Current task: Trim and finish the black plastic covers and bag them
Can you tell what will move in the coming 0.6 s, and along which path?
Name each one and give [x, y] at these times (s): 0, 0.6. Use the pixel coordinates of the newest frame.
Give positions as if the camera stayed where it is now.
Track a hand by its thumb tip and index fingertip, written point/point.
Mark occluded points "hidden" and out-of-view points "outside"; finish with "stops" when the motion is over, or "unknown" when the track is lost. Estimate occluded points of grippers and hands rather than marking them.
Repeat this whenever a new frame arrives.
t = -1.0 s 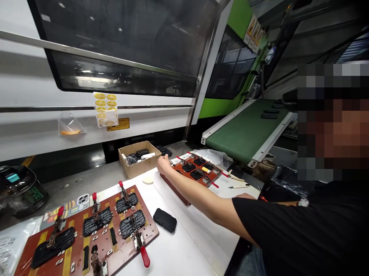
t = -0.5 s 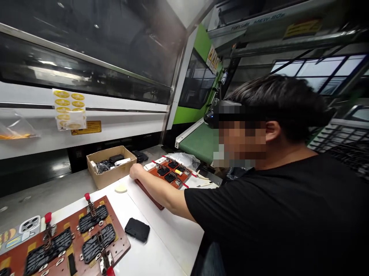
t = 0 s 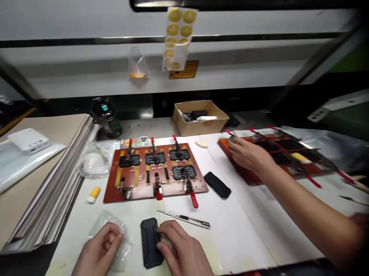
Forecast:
left hand: [123, 232]/[119, 237] [124, 224]/[122, 232]
right hand: [163, 243]/[154, 232] [158, 232]/[160, 241]

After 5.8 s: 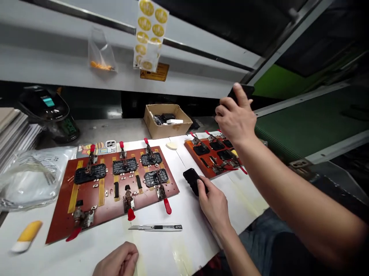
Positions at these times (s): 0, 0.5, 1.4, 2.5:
black plastic cover: [195, 182] [123, 183] [128, 184] [129, 185]
right hand: [198, 181]/[194, 179] [131, 173]/[128, 174] [131, 210]/[137, 233] [133, 223]/[137, 228]

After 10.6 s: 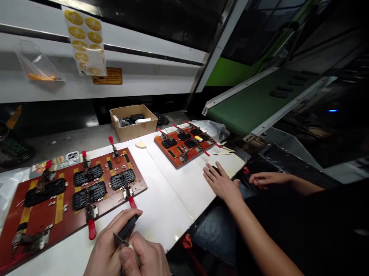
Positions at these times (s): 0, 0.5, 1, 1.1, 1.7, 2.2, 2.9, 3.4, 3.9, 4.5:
black plastic cover: [127, 228] [123, 231] [119, 234] [117, 235] [110, 236] [109, 237] [105, 248] [103, 241] [113, 263] [111, 239]
silver utility knife: [125, 244] [119, 247] [111, 251] [115, 252] [116, 236] [112, 245] [141, 212] [140, 220] [125, 242] [107, 252]
right hand: [210, 174]/[204, 170] [278, 188]/[234, 174] [199, 230]/[175, 229] [138, 248]/[135, 256] [110, 245]/[122, 261] [106, 250]/[119, 267] [136, 217]/[139, 236] [127, 224]/[129, 217] [116, 244]/[113, 238] [106, 254]/[106, 258]

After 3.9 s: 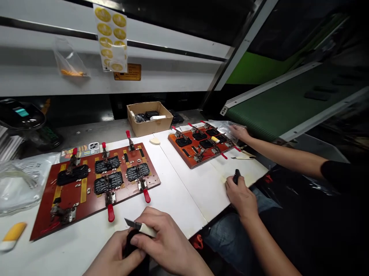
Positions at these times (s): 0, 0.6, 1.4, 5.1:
black plastic cover: [134, 245] [129, 224] [125, 227] hidden
silver utility knife: [144, 228] [125, 235] [128, 227] [175, 204]
left hand: [148, 241]/[148, 233] [135, 228]/[140, 208] [130, 225]/[134, 208] unknown
right hand: [136, 228]/[134, 223] [127, 236]/[125, 240] [130, 231]/[134, 244] [256, 179]/[255, 180]

